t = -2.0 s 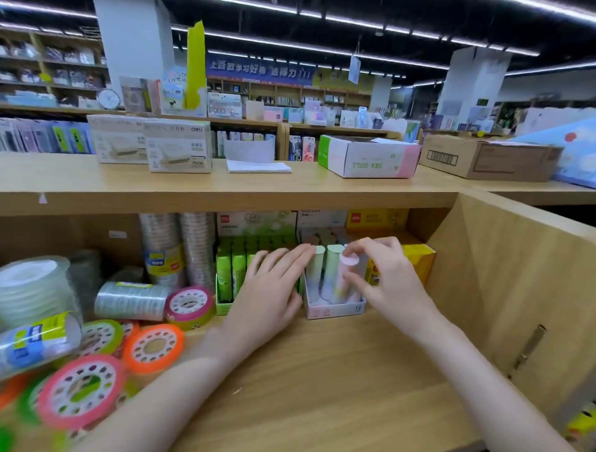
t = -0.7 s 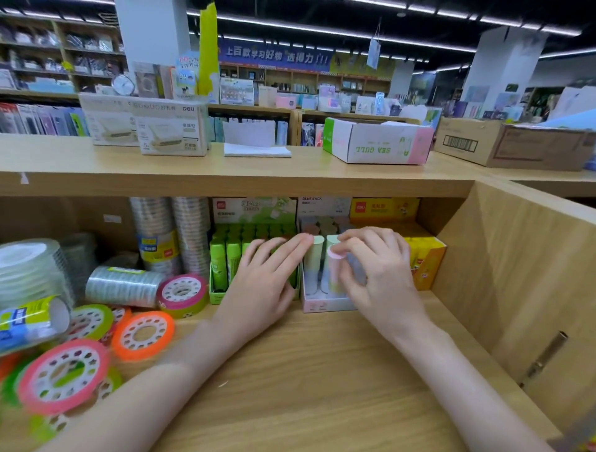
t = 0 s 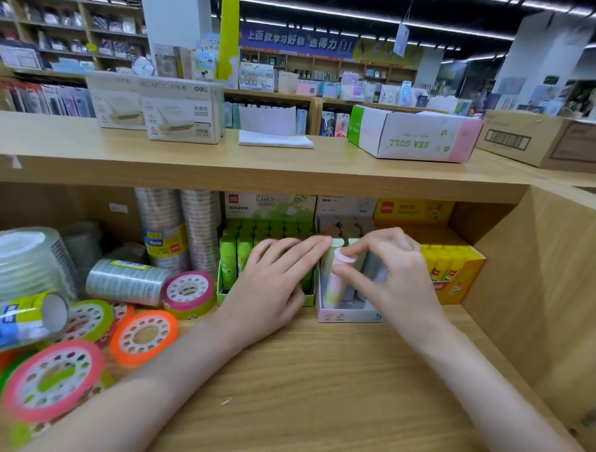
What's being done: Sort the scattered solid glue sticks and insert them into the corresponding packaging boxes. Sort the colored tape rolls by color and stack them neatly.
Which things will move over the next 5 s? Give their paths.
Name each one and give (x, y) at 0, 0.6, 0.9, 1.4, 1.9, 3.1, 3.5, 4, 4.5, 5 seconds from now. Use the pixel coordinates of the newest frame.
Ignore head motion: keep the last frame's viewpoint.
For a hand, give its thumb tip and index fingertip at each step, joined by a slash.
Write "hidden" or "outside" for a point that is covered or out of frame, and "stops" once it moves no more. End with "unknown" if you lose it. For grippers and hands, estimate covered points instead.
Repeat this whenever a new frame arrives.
pink tape roll: (53, 380) (53, 380) (53, 380) (53, 380) (53, 380) (94, 413) (41, 445) (106, 356) (78, 405) (78, 405)
yellow-green tape roll: (58, 419) (58, 419) (58, 419) (58, 419) (58, 419) (58, 419) (78, 434) hidden hidden hidden
yellow-green tape roll: (85, 322) (85, 322) (85, 322) (85, 322) (85, 322) (85, 322) (85, 322) (85, 322) (70, 330) (105, 353)
tube of small tape rolls with blue-yellow label: (30, 319) (30, 319) (30, 319) (30, 319) (30, 319) (20, 317) (23, 313) (27, 309) (31, 304) (43, 326)
left hand: (295, 283)/(324, 237) (301, 286)/(325, 236) (314, 295)/(343, 244) (227, 313)/(248, 254) outside (8, 352)/(57, 305) (12, 350)/(58, 306) (4, 346)/(41, 298) outside outside/(18, 308)
right hand: (331, 264)/(339, 254) (383, 257)/(372, 227) (394, 277)/(383, 248) (334, 270)/(313, 257) outside/(27, 384) (69, 439)/(128, 372) outside/(98, 394) (119, 367)/(145, 331) (36, 364)/(76, 311) (57, 396)/(103, 354)

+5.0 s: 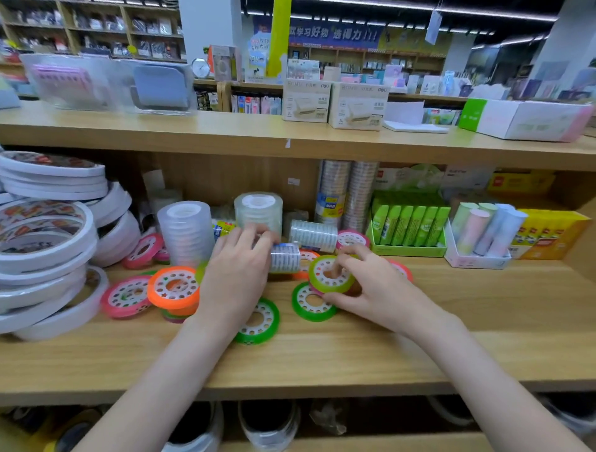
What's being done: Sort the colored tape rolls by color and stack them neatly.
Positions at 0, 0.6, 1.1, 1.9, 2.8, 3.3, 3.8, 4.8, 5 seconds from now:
yellow-green tape roll: (331, 274) (356, 228) (354, 229) stops
green tape roll: (314, 301) (314, 301) (314, 301) (354, 311) (326, 274) (323, 278) stops
green tape roll: (256, 321) (256, 321) (256, 321) (256, 321) (256, 321) (285, 302) (304, 323) stops
yellow-green tape roll: (215, 277) (215, 277) (215, 277) (215, 277) (215, 277) (215, 277) (222, 286) (283, 297) (295, 281)
orange tape roll: (242, 289) (242, 289) (242, 289) (242, 289) (242, 289) (242, 289) (239, 298) (271, 308) (280, 284)
orange-topped stack of tape rolls: (175, 290) (175, 290) (175, 290) (175, 290) (195, 293) (191, 299) (184, 295) (204, 318) (224, 316)
left hand: (262, 250)/(268, 244) (265, 250)/(270, 246) (264, 250)/(270, 244) (271, 252)/(280, 245) (213, 299)/(215, 279) (193, 317)/(200, 281) (205, 318)/(184, 262) (223, 335)/(226, 291) (237, 337)/(249, 288)
right hand: (318, 295)/(329, 275) (346, 246)/(354, 224) (363, 239)/(357, 222) (338, 288)/(328, 265) (323, 281)/(326, 261) (286, 318)/(291, 303) (227, 305)/(213, 282) (264, 327)/(282, 310) (276, 302)/(293, 291)

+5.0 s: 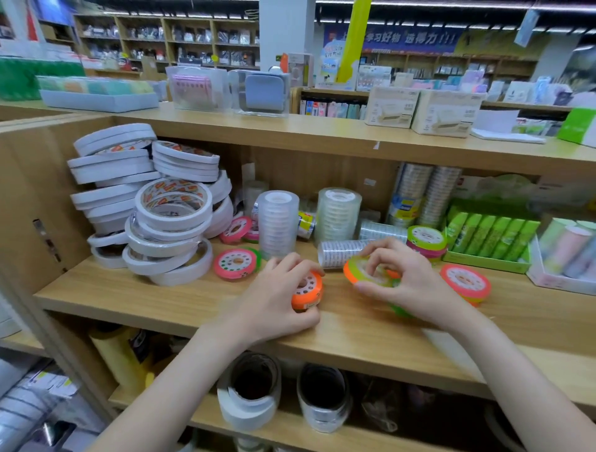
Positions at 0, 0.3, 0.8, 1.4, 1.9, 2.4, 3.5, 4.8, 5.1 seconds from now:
pink tape roll: (465, 280) (465, 280) (465, 280) (465, 280) (465, 280) (465, 280) (473, 282) (427, 236) (428, 237)
orange tape roll: (457, 295) (457, 295) (457, 295) (457, 295) (457, 295) hidden (461, 292) (423, 244) (424, 245)
green tape roll: (400, 308) (400, 308) (393, 296) hidden hidden hidden hidden hidden hidden
yellow-green tape roll: (371, 271) (419, 288) (398, 283) (411, 258) (414, 255) (414, 255) hidden hidden hidden
orange tape roll: (352, 274) (401, 296) (397, 298) (396, 272) (424, 269) (424, 269) (424, 269) (391, 259) (389, 259)
orange-topped stack of tape rolls: (306, 291) (337, 286) (340, 283) (332, 278) (341, 283) (388, 295) (480, 266) (439, 214) (438, 216)
pink and green pair of tape rolls: (237, 263) (237, 263) (237, 263) (237, 263) (268, 279) (323, 296) (430, 249) (393, 240) (391, 240)
left hand: (320, 309)/(329, 271) (354, 301)/(355, 262) (358, 295)/(356, 256) (356, 309)/(346, 241) (274, 299)/(274, 281) (342, 317)/(340, 268) (437, 280)/(430, 233) (395, 269)/(395, 235) (392, 269)/(394, 236)
right hand: (353, 287)/(370, 280) (395, 306)/(410, 279) (390, 308)/(400, 291) (368, 286)/(359, 250) (329, 309)/(343, 284) (372, 319)/(385, 286) (461, 297)/(476, 253) (410, 246)/(441, 199) (412, 249)/(435, 203)

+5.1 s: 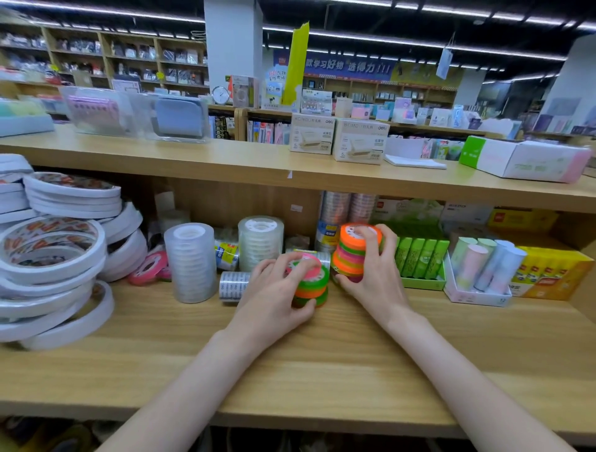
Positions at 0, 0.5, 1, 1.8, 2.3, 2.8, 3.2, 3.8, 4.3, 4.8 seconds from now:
orange tape roll: (346, 271) (381, 294) (399, 298) stops
orange tape roll: (310, 291) (327, 295) (358, 297) (353, 296) stops
orange-topped stack of tape rolls: (359, 241) (393, 265) (407, 261) (365, 261) stops
pink and green pair of tape rolls: (308, 271) (327, 276) (358, 277) stops
magenta and yellow pair of tape rolls: hidden (376, 307) (395, 311) stops
tube of small tape rolls with blue-yellow label: (240, 287) (240, 287) (240, 287) (240, 287) (240, 287) (249, 288) (227, 289) (196, 291) (198, 290) (193, 293)
short greenish tube of small tape rolls: (312, 257) (312, 257) (312, 257) hidden hidden (298, 275) (279, 286) (265, 303) stops
wide yellowish stack of clear tape: (261, 242) (261, 242) (261, 242) (261, 242) (261, 242) (261, 242) (261, 242) (259, 250) (290, 256) (314, 258)
left hand: (313, 301)/(316, 265) (330, 310)/(333, 268) (359, 309)/(371, 267) (346, 288)/(338, 248) (357, 283)/(349, 243) (243, 303)/(250, 277) (222, 300)/(227, 286) (198, 291)/(206, 273) (203, 292)/(209, 284) (201, 294)/(210, 288)
right hand: (337, 276)/(355, 229) (374, 307)/(391, 255) (393, 278)/(401, 254) (354, 272)/(364, 253) (399, 284)/(402, 270) (323, 272)/(300, 245) (301, 293)/(275, 270) (248, 261)/(247, 222) (282, 261)/(282, 231) (313, 253)/(306, 221)

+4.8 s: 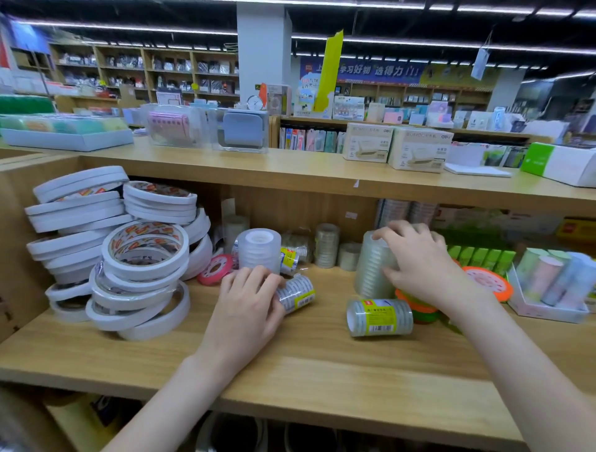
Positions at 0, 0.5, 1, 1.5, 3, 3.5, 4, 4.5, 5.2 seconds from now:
tube of small tape rolls with blue-yellow label: (292, 295) (296, 296) (273, 295) stops
short greenish tube of small tape rolls: (380, 318) (378, 299) (453, 267) (402, 240) (355, 228) (358, 234) stops
wide yellowish stack of clear tape: (377, 266) (382, 255) (387, 261) (336, 261) (322, 251) (323, 251) (323, 252) (323, 254) (379, 261)
left hand: (274, 296)/(278, 290) (285, 302)/(288, 285) (398, 281)/(387, 240) (344, 271)/(321, 234) (331, 268)/(309, 239) (332, 268)/(309, 241) (332, 268)/(309, 240) (330, 265)/(312, 230) (375, 272)/(369, 234)
right hand: (376, 260)/(369, 228) (368, 312)/(365, 266) (427, 268)/(450, 248) (383, 253)/(389, 228) (354, 264)/(353, 221) (356, 272)/(348, 234) (358, 271)/(353, 235) (357, 270)/(356, 238) (411, 290)/(417, 257)

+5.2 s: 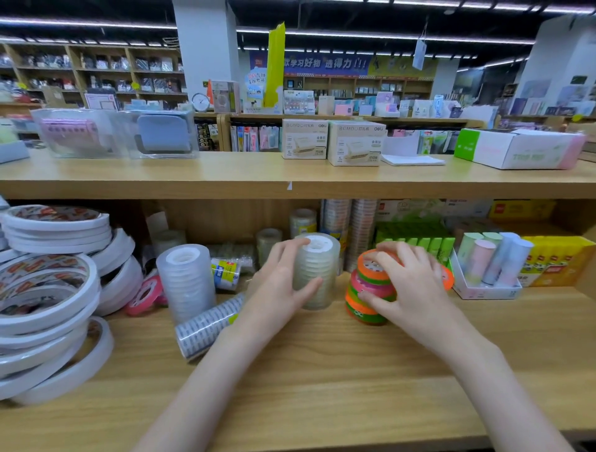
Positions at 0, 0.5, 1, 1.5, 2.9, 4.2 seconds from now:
tube of small tape rolls with blue-yellow label: (210, 327) (223, 318) (214, 325) (247, 324) (235, 367) (192, 333)
wide bluish stack of clear tape: (187, 282) (187, 282) (185, 281) (168, 293) (164, 282) (164, 282)
clear tube of small tape rolls: (235, 257) (235, 257) (235, 257) (235, 257) (229, 266) (246, 274)
left hand: (320, 277)/(310, 238) (223, 315)/(226, 290) (193, 300)/(162, 258) (184, 305)/(146, 262) (198, 349)/(216, 325) (186, 338)/(175, 312)
right hand: (357, 292)/(360, 256) (320, 286)/(318, 246) (232, 331)/(211, 299) (241, 314)/(237, 284) (242, 283)/(235, 258) (246, 299)/(258, 260)

